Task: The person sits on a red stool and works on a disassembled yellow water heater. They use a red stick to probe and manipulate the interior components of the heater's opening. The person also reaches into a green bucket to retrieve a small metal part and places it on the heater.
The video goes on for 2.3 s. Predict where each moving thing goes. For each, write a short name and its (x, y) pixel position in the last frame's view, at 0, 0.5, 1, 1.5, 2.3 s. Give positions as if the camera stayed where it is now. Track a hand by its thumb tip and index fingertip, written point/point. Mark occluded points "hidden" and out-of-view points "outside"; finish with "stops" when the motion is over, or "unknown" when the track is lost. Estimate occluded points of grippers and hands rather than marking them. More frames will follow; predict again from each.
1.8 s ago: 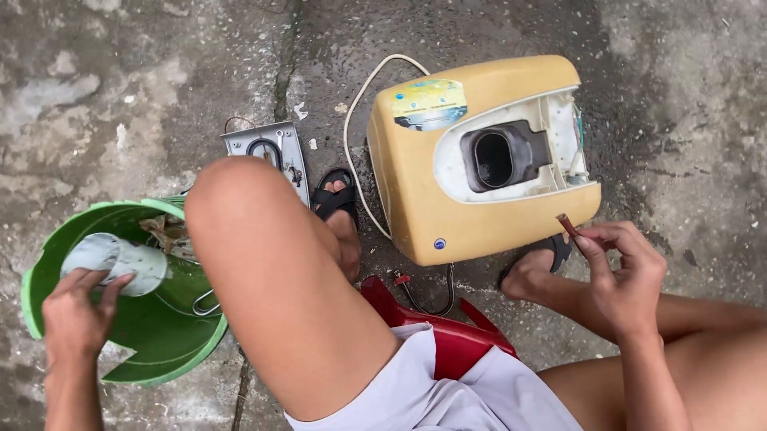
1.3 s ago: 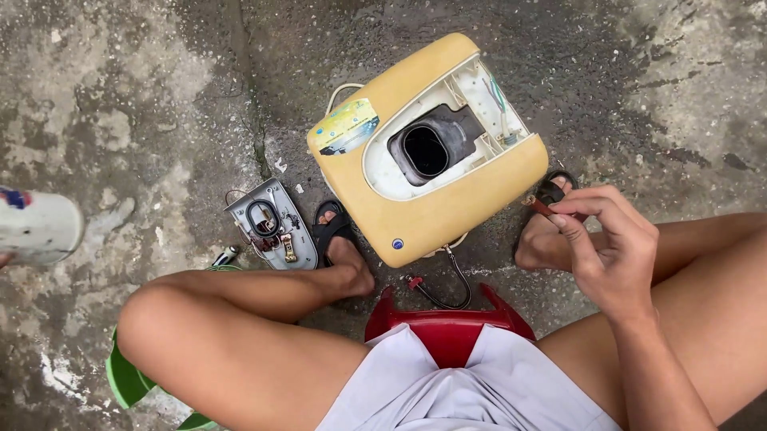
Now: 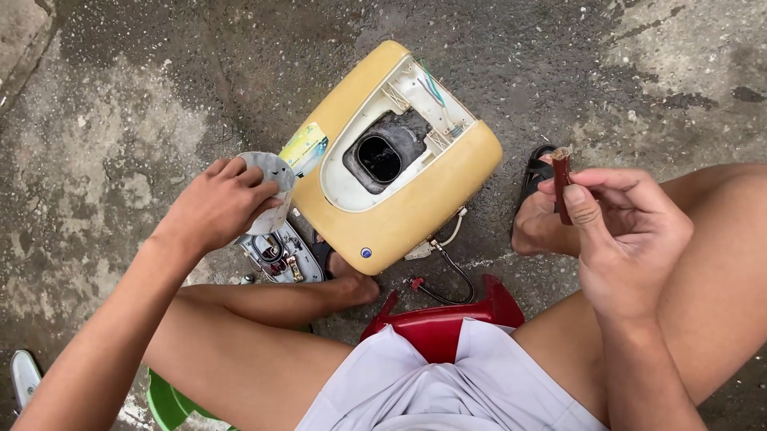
red stick: (562, 187) (564, 197) (564, 194) (471, 203) (355, 191)
white plastic cup: (264, 192) (360, 172) (88, 253) (267, 378) hidden
left hand: (281, 204)/(266, 197) (406, 153)/(382, 153) (88, 240)/(83, 251) (259, 364)/(260, 360) (233, 343)/(222, 331)
right hand: (570, 183)/(577, 181) (575, 193)/(579, 186) (568, 189)/(575, 186) (471, 200)/(472, 194) (359, 203)/(363, 190)

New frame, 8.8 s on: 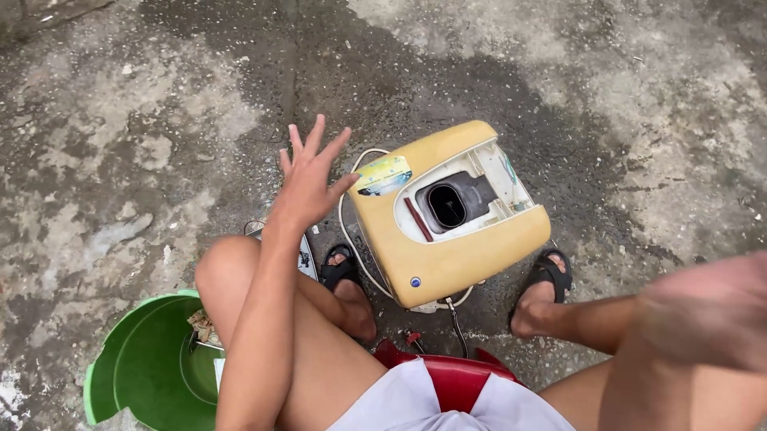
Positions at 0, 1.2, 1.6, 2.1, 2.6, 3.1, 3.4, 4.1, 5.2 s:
yellow water heater: (447, 212) (447, 212) (447, 212) (447, 212) (447, 212) (441, 222) (436, 222) (484, 205) (504, 178)
red stick: (418, 219) (493, 194) (492, 193) (482, 176) (476, 190) (541, 178) (547, 176) (588, 176) (606, 187)
left hand: (358, 180)/(350, 133) (403, 251)/(416, 225) (403, 249)/(417, 226) (403, 248)/(418, 226) (424, 256)/(423, 240) (384, 172)/(361, 143) (341, 183)/(340, 184) (483, 118)/(436, 118) (593, 76)/(542, 69)
right hand: (646, 167)/(653, 144) (504, 206)/(508, 211) (503, 202)/(505, 208) (502, 184)/(497, 192) (499, 201)/(495, 203) (550, 204)/(549, 209) (549, 203)/(547, 211) (598, 192)/(595, 202) (598, 197)/(588, 203)

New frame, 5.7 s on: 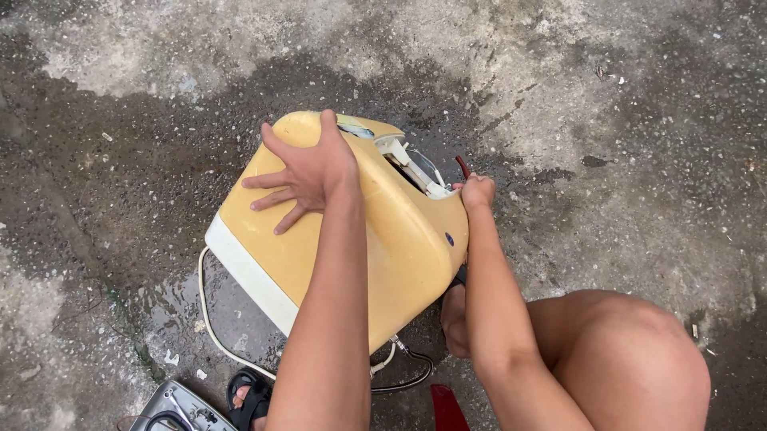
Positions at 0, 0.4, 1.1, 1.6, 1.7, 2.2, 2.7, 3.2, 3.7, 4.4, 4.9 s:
yellow water heater: (342, 233) (309, 262) (288, 281) (247, 316) (246, 316) (247, 308) stops
red stick: (464, 168) (438, 195) (404, 212) (344, 247) (343, 247) (307, 280) (216, 332) (223, 320) (218, 311) (238, 282) (234, 284)
left hand: (331, 115)/(267, 130) (219, 199)/(176, 202) (152, 271)/(138, 262) (120, 336)/(123, 333) (120, 337)/(111, 349) (229, 374)/(192, 368) (232, 370)/(209, 365) stops
right hand: (468, 174)/(458, 184) (451, 208)/(448, 216) (416, 224)/(414, 231) (356, 260)/(361, 264) (355, 261)/(361, 264) (319, 284)/(325, 289) (224, 334)/(224, 335) (228, 323)/(231, 322) (227, 308)/(233, 307) (251, 276)/(254, 279) (246, 273)/(248, 274)

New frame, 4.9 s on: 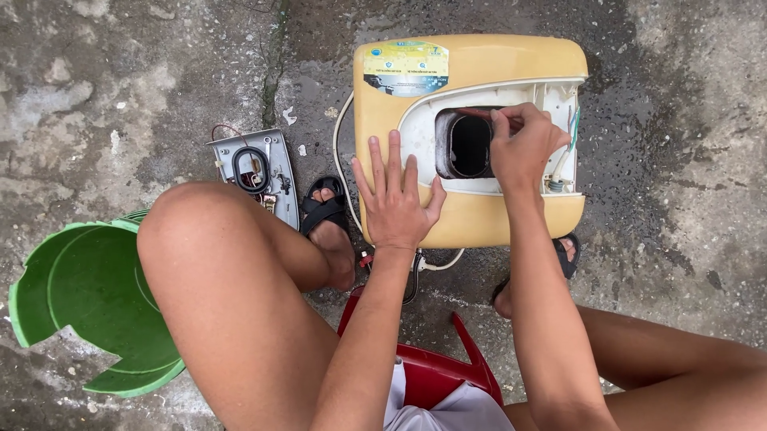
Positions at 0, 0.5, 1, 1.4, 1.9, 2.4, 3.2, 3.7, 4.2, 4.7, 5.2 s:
right hand: (497, 114)/(501, 117) (501, 112)/(504, 116) (501, 118)/(506, 122) (500, 115)/(504, 120) (496, 114)/(501, 123) (491, 115)/(499, 117) (489, 113)/(495, 116) (484, 110)/(489, 116) (481, 110)/(487, 116) (484, 109)/(487, 114) (491, 110)/(492, 111)

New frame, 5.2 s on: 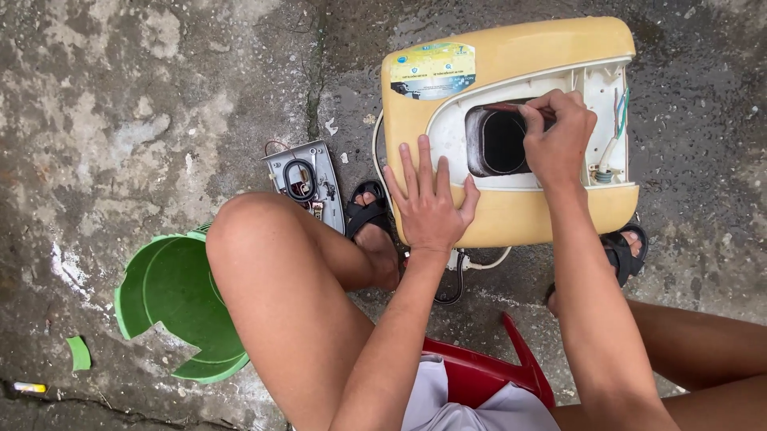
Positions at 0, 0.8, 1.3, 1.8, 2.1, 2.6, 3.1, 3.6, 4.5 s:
right hand: (528, 104)/(528, 105) (529, 112)/(531, 118) (526, 107)/(528, 113) (522, 113)/(522, 118) (517, 114)/(518, 117) (520, 112)/(522, 116) (521, 105)/(522, 107) (537, 103)/(539, 107) (520, 115)/(523, 120)

